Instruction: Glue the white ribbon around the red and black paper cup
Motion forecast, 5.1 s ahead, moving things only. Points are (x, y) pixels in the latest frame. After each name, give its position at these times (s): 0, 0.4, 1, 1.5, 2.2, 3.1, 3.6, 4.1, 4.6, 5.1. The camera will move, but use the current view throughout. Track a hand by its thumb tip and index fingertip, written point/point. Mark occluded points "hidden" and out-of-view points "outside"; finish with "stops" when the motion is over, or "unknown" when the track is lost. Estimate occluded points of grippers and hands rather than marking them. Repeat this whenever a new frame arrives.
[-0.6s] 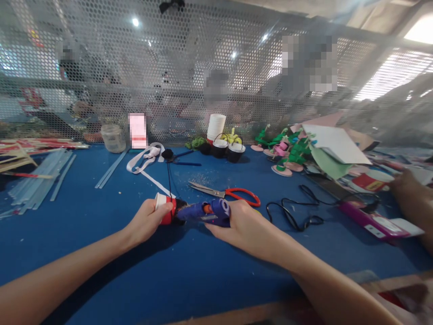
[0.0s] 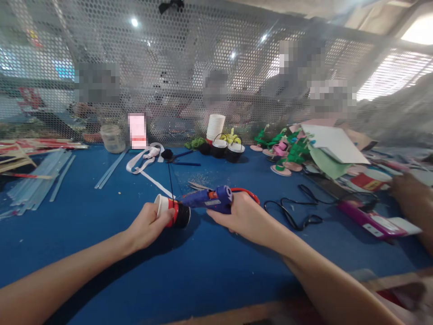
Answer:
red and black paper cup: (173, 212) (173, 213) (174, 213) (173, 213) (174, 212) (170, 210) (170, 212) (170, 213) (173, 216) (177, 221)
blue hot glue gun: (211, 199) (209, 196) (213, 184) (209, 190) (211, 188) (209, 180) (207, 176) (211, 177) (219, 178) (219, 178)
left hand: (172, 209)/(161, 222) (174, 213)/(162, 226) (174, 213)/(162, 227) (174, 213)/(163, 226) (173, 214)/(162, 227) (171, 210)/(159, 222) (171, 211)/(159, 224) (172, 215)/(160, 227) (173, 219)/(164, 232) (177, 224)/(164, 236)
right hand: (212, 210)/(217, 216) (209, 209)/(223, 220) (211, 199)/(217, 203) (209, 200)/(213, 204) (209, 200)/(214, 205) (210, 183)/(218, 193) (210, 179)/(219, 190) (211, 173)/(217, 177) (170, 191)/(174, 202) (170, 197)/(174, 204)

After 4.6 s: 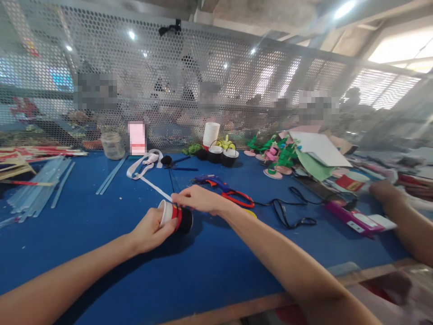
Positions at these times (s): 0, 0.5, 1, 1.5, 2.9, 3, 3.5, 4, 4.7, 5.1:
black yarn: (171, 181) (172, 183) (184, 178) (185, 178) (174, 182) stops
left hand: (175, 219)/(167, 232) (179, 223)/(168, 235) (176, 206)/(171, 217) (177, 209)/(173, 221) (177, 219)/(167, 234) (178, 221)/(167, 235) (177, 223)/(166, 237) (173, 203)/(175, 212) (171, 195)/(174, 203) (174, 195)/(173, 207)
right hand: (172, 193)/(176, 204) (172, 198)/(176, 206) (184, 182)/(187, 188) (186, 181)/(189, 186) (179, 198)/(182, 202) (178, 198)/(181, 202) (177, 202)/(180, 204) (182, 198)/(183, 208) (181, 229)/(179, 204) (193, 200)/(188, 197)

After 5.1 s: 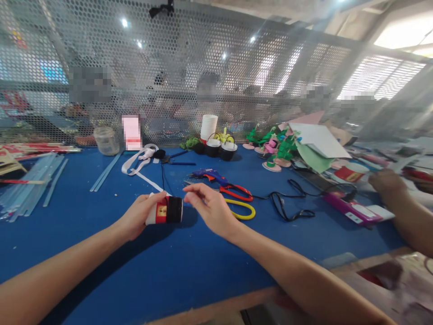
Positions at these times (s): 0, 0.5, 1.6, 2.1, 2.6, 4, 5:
red and black paper cup: (164, 209) (176, 223) (169, 214) (169, 212) (166, 210) (165, 211) (169, 212)
blue hot glue gun: (212, 175) (212, 175) (208, 161) (205, 185) (202, 198) (201, 205) (204, 196)
left hand: (169, 191)/(168, 205) (179, 209)/(169, 227) (171, 203)/(164, 221) (170, 198)/(165, 215) (169, 195)/(169, 210) (169, 195)/(169, 210) (169, 197)/(171, 212)
right hand: (188, 197)/(183, 193) (186, 198)/(173, 196) (212, 176)/(213, 172) (205, 201)/(204, 205) (204, 210)/(211, 214) (206, 214)/(211, 218) (206, 208)/(217, 212)

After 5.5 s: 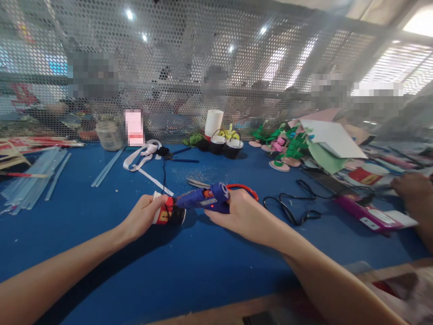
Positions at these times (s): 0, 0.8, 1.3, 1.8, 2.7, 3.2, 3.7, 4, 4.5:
red and black paper cup: (169, 210) (170, 210) (166, 209) (165, 210) (167, 212) (178, 225) (178, 227) (178, 225) (171, 215)
blue hot glue gun: (208, 197) (207, 195) (205, 204) (210, 170) (211, 174) stops
black yarn: (165, 175) (165, 175) (165, 175) (165, 175) (165, 175) (167, 179) (168, 179) (169, 179) (185, 177)
left hand: (170, 196)/(170, 213) (171, 196)/(171, 214) (170, 194)/(172, 209) (166, 191)/(165, 201) (168, 192)/(165, 210) (180, 212)/(165, 231) (182, 217)/(165, 236) (181, 216)/(166, 234) (176, 203)/(176, 213)
right hand: (209, 208)/(218, 212) (209, 207)/(218, 212) (208, 216)/(216, 220) (210, 176)/(216, 183) (224, 150)/(226, 165) (170, 199)/(170, 204) (168, 199)/(170, 205) (172, 196)/(174, 199) (184, 185)/(186, 191)

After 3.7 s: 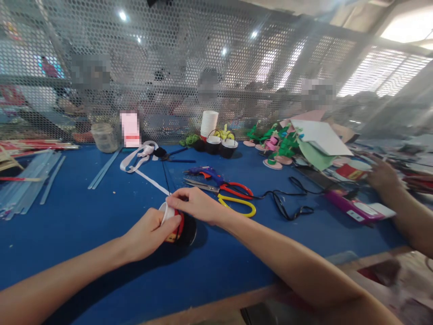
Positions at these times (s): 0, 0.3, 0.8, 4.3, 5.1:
red and black paper cup: (178, 226) (178, 223) (170, 214) (164, 206) (165, 199)
black yarn: (166, 180) (168, 179) (183, 177) (171, 172) (171, 172)
left hand: (181, 216)/(166, 234) (180, 214)/(166, 232) (175, 202)/(175, 212) (163, 193)/(164, 197) (169, 198)/(158, 213)
right hand: (167, 198)/(169, 204) (171, 196)/(173, 199) (182, 185)/(185, 191) (179, 207)/(188, 211) (227, 176)/(234, 183)

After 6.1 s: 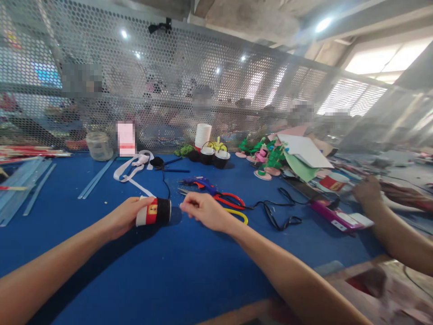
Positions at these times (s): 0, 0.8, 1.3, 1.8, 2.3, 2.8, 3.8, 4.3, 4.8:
red and black paper cup: (154, 212) (147, 202) (154, 205) (160, 218) (166, 216) (171, 215) (152, 218) (150, 218) hidden
blue hot glue gun: (202, 184) (202, 184) (202, 184) (200, 181) (201, 180) (198, 190) (193, 205) (188, 213) (189, 216)
left hand: (159, 199)/(160, 209) (152, 190)/(143, 206) (158, 194)/(161, 205) (166, 223)/(157, 231) (165, 226)/(157, 232) (174, 229)/(175, 227) (158, 204)/(160, 213) (157, 202)/(159, 213) unknown
right hand: (181, 206)/(186, 212) (181, 223)/(187, 224) (225, 164)/(217, 166) (200, 181)/(201, 176) (195, 190)/(194, 197) (187, 205)/(187, 206) (189, 222)/(190, 222) (185, 225)/(187, 222) (187, 226)/(190, 226)

